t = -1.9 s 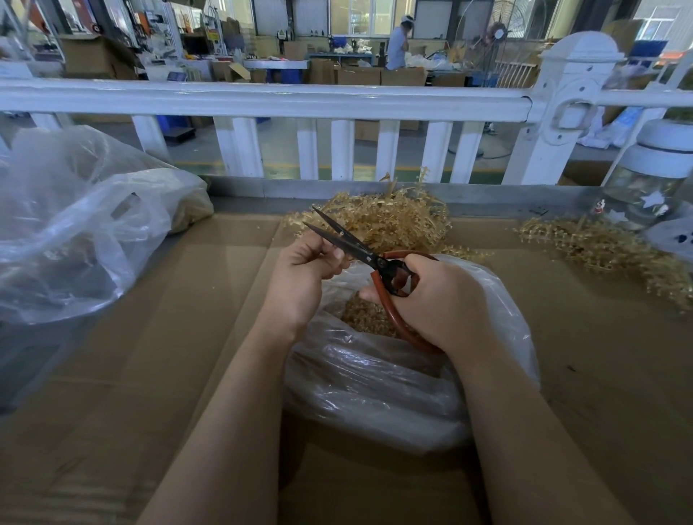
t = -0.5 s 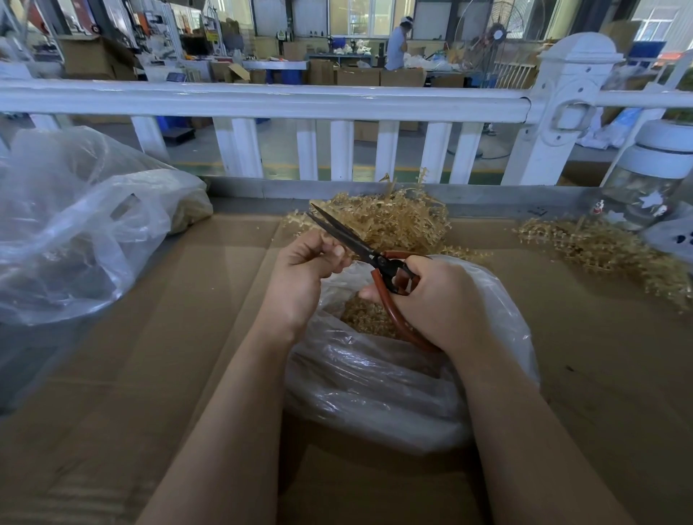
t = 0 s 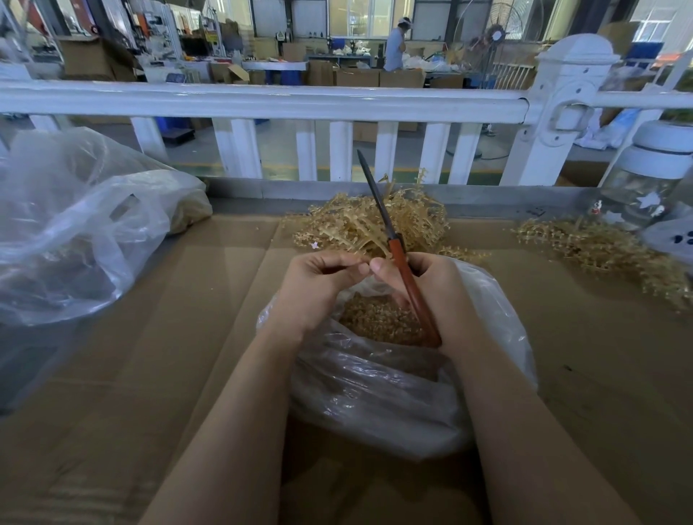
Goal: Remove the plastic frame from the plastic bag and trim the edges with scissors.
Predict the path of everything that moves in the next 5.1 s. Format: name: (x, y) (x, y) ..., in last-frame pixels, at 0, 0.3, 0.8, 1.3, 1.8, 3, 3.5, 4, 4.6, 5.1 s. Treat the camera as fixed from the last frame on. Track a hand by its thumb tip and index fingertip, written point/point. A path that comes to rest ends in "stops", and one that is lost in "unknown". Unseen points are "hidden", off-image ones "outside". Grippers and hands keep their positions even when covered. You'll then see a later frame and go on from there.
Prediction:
red-handled scissors: (396, 244) (395, 245) (392, 248) (392, 247) (384, 262) stops
gold plastic frame: (363, 251) (365, 251) (363, 246) (350, 237) (348, 245) (351, 246) (350, 246) (346, 249) stops
left hand: (366, 269)/(368, 267) (370, 272)/(373, 266) (365, 255)/(359, 265) (352, 246)/(352, 252) (340, 252)/(336, 254) (347, 255)/(342, 252) (347, 253)/(344, 251) (335, 242)/(342, 247) (341, 238)/(344, 245) (334, 235)/(338, 237)
right hand: (372, 261)/(377, 278) (375, 264)/(380, 283) (369, 265)/(376, 283) (364, 267)/(382, 270) (357, 286)/(391, 274) (358, 284)/(390, 274) (358, 283)/(390, 275) (359, 280)/(385, 267) stops

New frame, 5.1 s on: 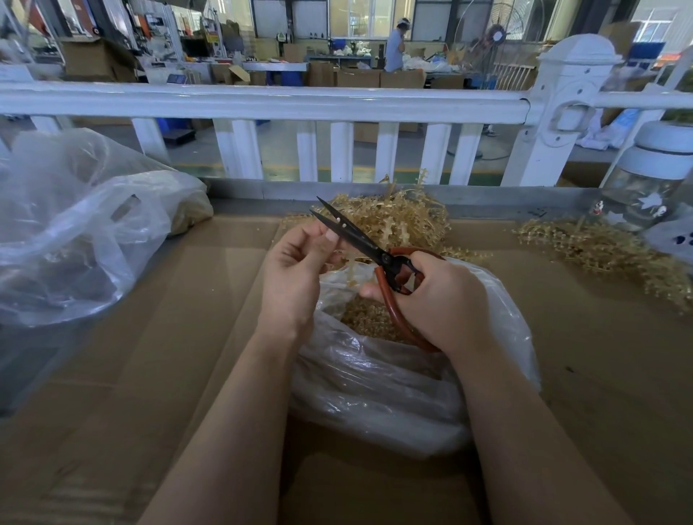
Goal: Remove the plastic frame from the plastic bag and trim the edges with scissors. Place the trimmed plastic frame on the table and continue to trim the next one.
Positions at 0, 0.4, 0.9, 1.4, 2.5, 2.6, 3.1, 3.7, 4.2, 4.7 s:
red-handled scissors: (387, 260) (387, 258) (386, 259) (385, 257) (430, 231) (431, 230) (419, 240) stops
gold plastic frame: (345, 249) (351, 249) (347, 251) (343, 254) (325, 237) (298, 228) (215, 282) (220, 291) stops
gold plastic frame: hidden hidden hidden hidden hidden hidden hidden hidden (313, 275) (305, 176)
left hand: (335, 236)/(339, 238) (342, 241)/(347, 244) (339, 241)/(346, 242) (334, 238)/(335, 240) (283, 230)/(291, 222) (254, 230)/(263, 219) (177, 274)/(176, 270) (292, 278)/(285, 277) (297, 277)/(303, 269) (291, 218)/(281, 205)
right hand: (361, 278)/(386, 267) (361, 279)/(384, 261) (358, 280)/(384, 267) (357, 283)/(390, 281) (402, 247)/(401, 270) (404, 245)/(405, 272) (397, 252)/(409, 284) (392, 255)/(403, 280) stops

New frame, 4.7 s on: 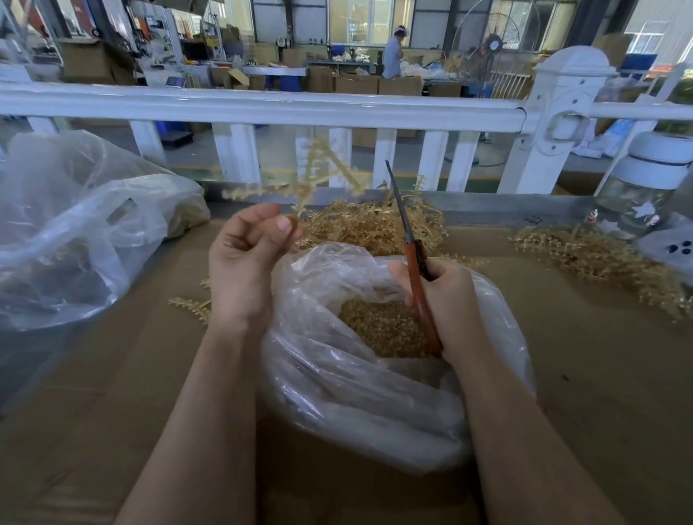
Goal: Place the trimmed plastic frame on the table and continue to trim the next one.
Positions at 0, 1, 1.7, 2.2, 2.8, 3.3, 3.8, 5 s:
red-handled scissors: (414, 249) (438, 237) (435, 235) (438, 235) (423, 240) (420, 240) (414, 243) (381, 268)
gold plastic frame: (303, 181) (382, 247) (365, 264) (375, 264) (372, 261) (363, 257) (338, 244) (299, 225)
left hand: (289, 223)/(279, 210) (343, 256)/(345, 249) (332, 248)/(333, 248) (382, 277)/(351, 243) (386, 298)/(373, 282) (391, 287)/(384, 286) (371, 269)/(370, 264) (336, 246)/(332, 241)
right hand: (390, 260)/(398, 287) (424, 234)/(401, 260) (400, 252)/(396, 267) (399, 254)/(399, 260) (387, 264)/(395, 271) (384, 263)/(389, 269) (378, 262)/(384, 270) (354, 291)/(382, 278)

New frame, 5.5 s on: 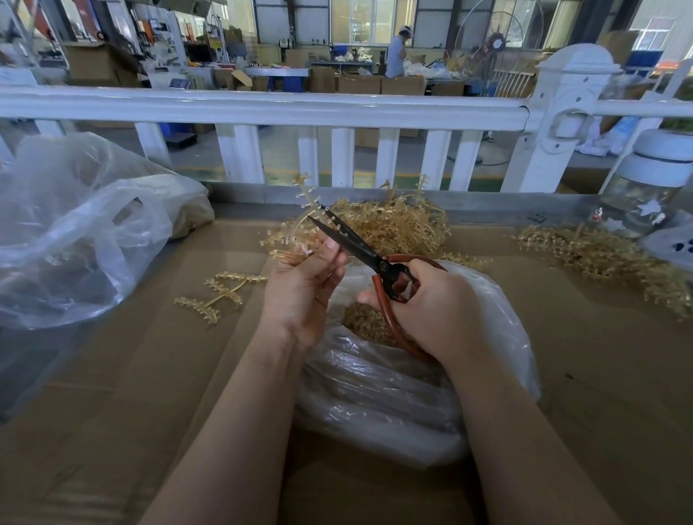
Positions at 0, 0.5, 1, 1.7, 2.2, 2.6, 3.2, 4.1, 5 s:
red-handled scissors: (384, 267) (384, 267) (386, 265) (386, 264) (394, 256) (409, 244) (412, 242) (400, 247) (386, 268)
gold plastic frame: (303, 225) (302, 226) (306, 225) (310, 225) (343, 244) (365, 251) (366, 265) (357, 269) (338, 280)
left hand: (339, 246)/(336, 242) (339, 246)/(334, 242) (343, 247)/(340, 243) (347, 246)/(346, 246) (374, 273)/(373, 266) (393, 283)/(374, 262) (385, 275)/(380, 274) (377, 268)/(376, 274) (344, 253)/(336, 265)
right hand: (358, 291)/(389, 284) (360, 291)/(388, 285) (359, 289)/(389, 284) (361, 288)/(391, 286) (369, 270)/(381, 286) (385, 263)/(386, 276) (385, 265)/(387, 274) (374, 269)/(383, 274) (361, 290)/(386, 275)

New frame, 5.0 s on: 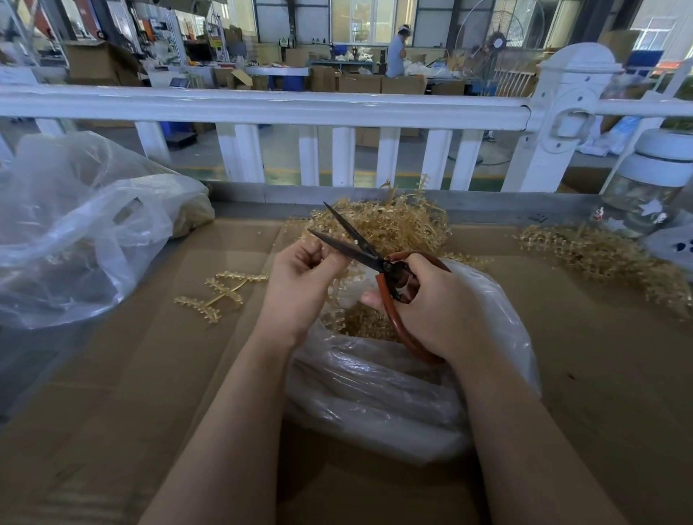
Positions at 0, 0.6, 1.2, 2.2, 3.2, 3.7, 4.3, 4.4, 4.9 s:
left hand: (344, 252)/(337, 265) (340, 258)/(340, 263) (342, 268)/(347, 267) (330, 245)/(336, 250) (344, 261)/(351, 260) (351, 260)/(346, 257) (335, 243)/(347, 251) (336, 245)/(349, 251) (337, 246)/(352, 247)

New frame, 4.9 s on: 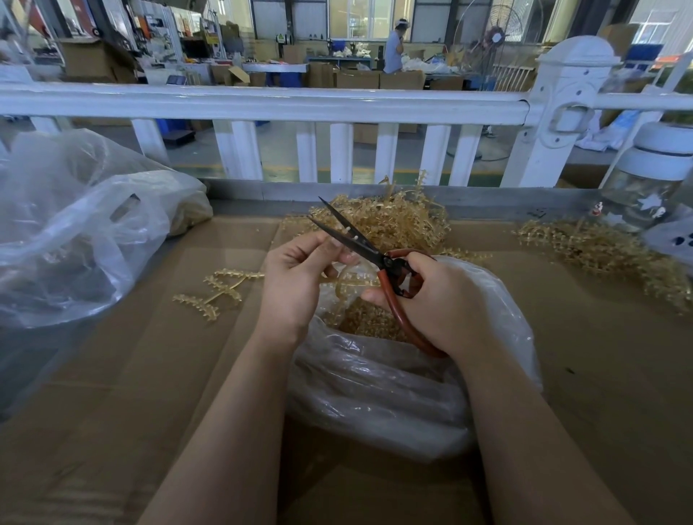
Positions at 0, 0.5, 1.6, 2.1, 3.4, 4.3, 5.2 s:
red-handled scissors: (387, 263) (388, 262) (386, 265) (386, 264) (385, 265) (449, 223) (450, 222)
gold plastic frame: (345, 275) (346, 280) (343, 284) (340, 285) (343, 286) (371, 270) (373, 249)
left hand: (336, 242)/(351, 243) (340, 244)/(350, 238) (333, 247)/(339, 254) (337, 245)/(352, 251) (342, 250)/(351, 264) (363, 259)/(360, 260) (390, 289)/(380, 273)
right hand: (362, 286)/(382, 268) (361, 284)/(384, 269) (363, 285)/(382, 266) (361, 287)/(382, 272) (361, 288)/(385, 282) (411, 243)/(411, 255) (416, 239)/(409, 248)

